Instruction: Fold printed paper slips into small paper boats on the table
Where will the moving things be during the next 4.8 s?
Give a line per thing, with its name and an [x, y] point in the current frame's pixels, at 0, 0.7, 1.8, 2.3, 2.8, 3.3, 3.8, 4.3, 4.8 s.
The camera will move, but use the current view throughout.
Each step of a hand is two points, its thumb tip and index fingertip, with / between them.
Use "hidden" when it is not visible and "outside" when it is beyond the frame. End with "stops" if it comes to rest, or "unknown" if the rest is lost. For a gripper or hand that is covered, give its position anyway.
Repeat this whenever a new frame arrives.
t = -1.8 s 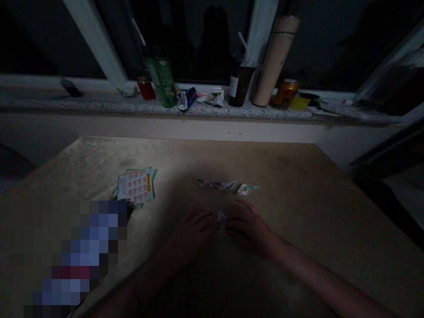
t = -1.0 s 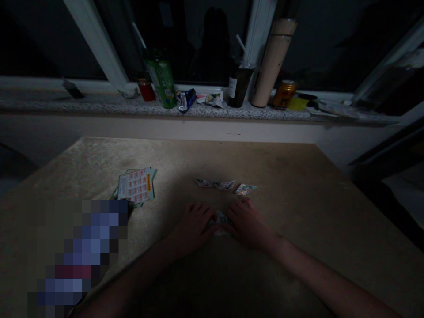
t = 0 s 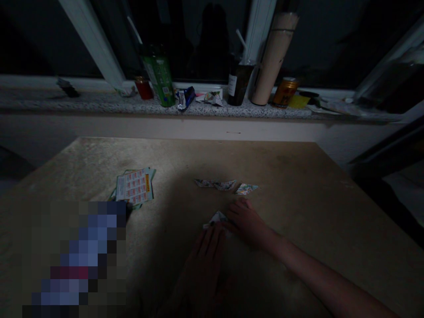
left hand: [234, 277]/[227, 236] [233, 281]/[228, 228] [232, 276]/[229, 227] [228, 271]/[220, 229] [229, 274]/[221, 232] [227, 274]/[217, 233] stops
right hand: [222, 222]/[227, 221] [224, 221]/[228, 221] [238, 248]/[225, 232] [226, 253]/[220, 232] [225, 254]/[219, 231] [228, 252]/[220, 231] [234, 244]/[229, 230] [235, 240]/[233, 231] [238, 234]/[232, 231]

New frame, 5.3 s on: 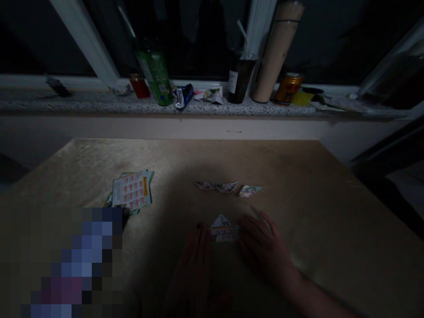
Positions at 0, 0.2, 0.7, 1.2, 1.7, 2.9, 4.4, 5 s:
left hand: [226, 284]/[211, 234] [218, 271]/[210, 234] [216, 273]/[209, 235] [213, 271]/[209, 236] [220, 237]/[220, 211] [218, 232]/[228, 229] [231, 285]/[234, 239] [232, 283]/[241, 242]
right hand: [241, 239]/[235, 235] [242, 239]/[235, 237] [237, 243]/[227, 232] [237, 243]/[227, 233] [238, 242]/[226, 233] [242, 228]/[240, 230] [236, 236]/[240, 236] [236, 228]/[240, 228]

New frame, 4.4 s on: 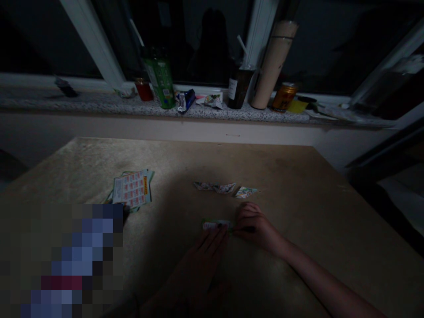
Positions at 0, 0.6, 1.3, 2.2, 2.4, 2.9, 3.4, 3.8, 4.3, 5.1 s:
left hand: [225, 282]/[230, 237] [226, 281]/[237, 241] [230, 278]/[236, 237] [232, 280]/[235, 237] [231, 281]/[236, 237] [230, 276]/[235, 237] [230, 277]/[235, 237] [231, 278]/[235, 238] [222, 260]/[232, 233] [207, 236]/[215, 229]
right hand: [232, 234]/[235, 235] [232, 228]/[236, 227] [234, 221]/[234, 222] [242, 242]/[235, 234] [243, 241]/[234, 233] [243, 242]/[234, 237] [243, 241]/[234, 234] [241, 241]/[234, 234] [238, 240]/[232, 233] [233, 244]/[227, 232]

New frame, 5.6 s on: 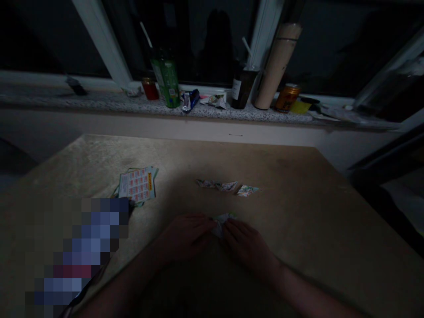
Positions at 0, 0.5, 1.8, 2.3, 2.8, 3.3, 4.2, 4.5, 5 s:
left hand: [207, 236]/[216, 227] [208, 230]/[213, 230] [207, 233]/[210, 231] [208, 229]/[218, 210] unknown
right hand: [223, 239]/[220, 231] [226, 239]/[222, 233] [220, 255]/[211, 240] [222, 250]/[209, 239] [220, 248]/[210, 238] [217, 252]/[210, 238] [219, 250]/[213, 243] [220, 253]/[218, 249] [228, 236]/[228, 235]

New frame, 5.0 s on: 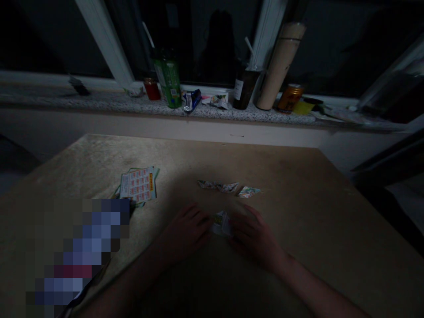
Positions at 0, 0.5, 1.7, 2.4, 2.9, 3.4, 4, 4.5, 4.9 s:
left hand: [209, 232]/[214, 225] [215, 243]/[221, 227] [211, 224]/[222, 217] [211, 221]/[220, 213] [229, 276]/[228, 237] [231, 273]/[225, 231] [233, 279]/[226, 229] [232, 282]/[226, 230] [236, 283]/[231, 232]
right hand: [230, 238]/[229, 236] [234, 239]/[229, 236] [231, 227]/[225, 218] [229, 223]/[220, 211] [228, 223]/[218, 215] [227, 224]/[217, 215] [226, 224]/[220, 217] [230, 225]/[220, 212] [238, 247]/[230, 232]

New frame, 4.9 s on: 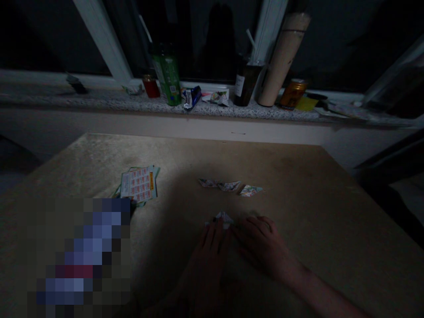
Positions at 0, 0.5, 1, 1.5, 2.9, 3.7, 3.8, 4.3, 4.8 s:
left hand: [239, 283]/[232, 231] [237, 279]/[229, 229] [236, 279]/[228, 228] [231, 274]/[226, 228] [234, 283]/[227, 227] [236, 279]/[228, 229] [229, 254]/[225, 221] [218, 231]/[222, 213] [216, 231]/[220, 220]
right hand: [240, 247]/[232, 231] [245, 239]/[236, 230] [244, 240]/[232, 230] [245, 237]/[233, 231] [234, 244]/[225, 233] stops

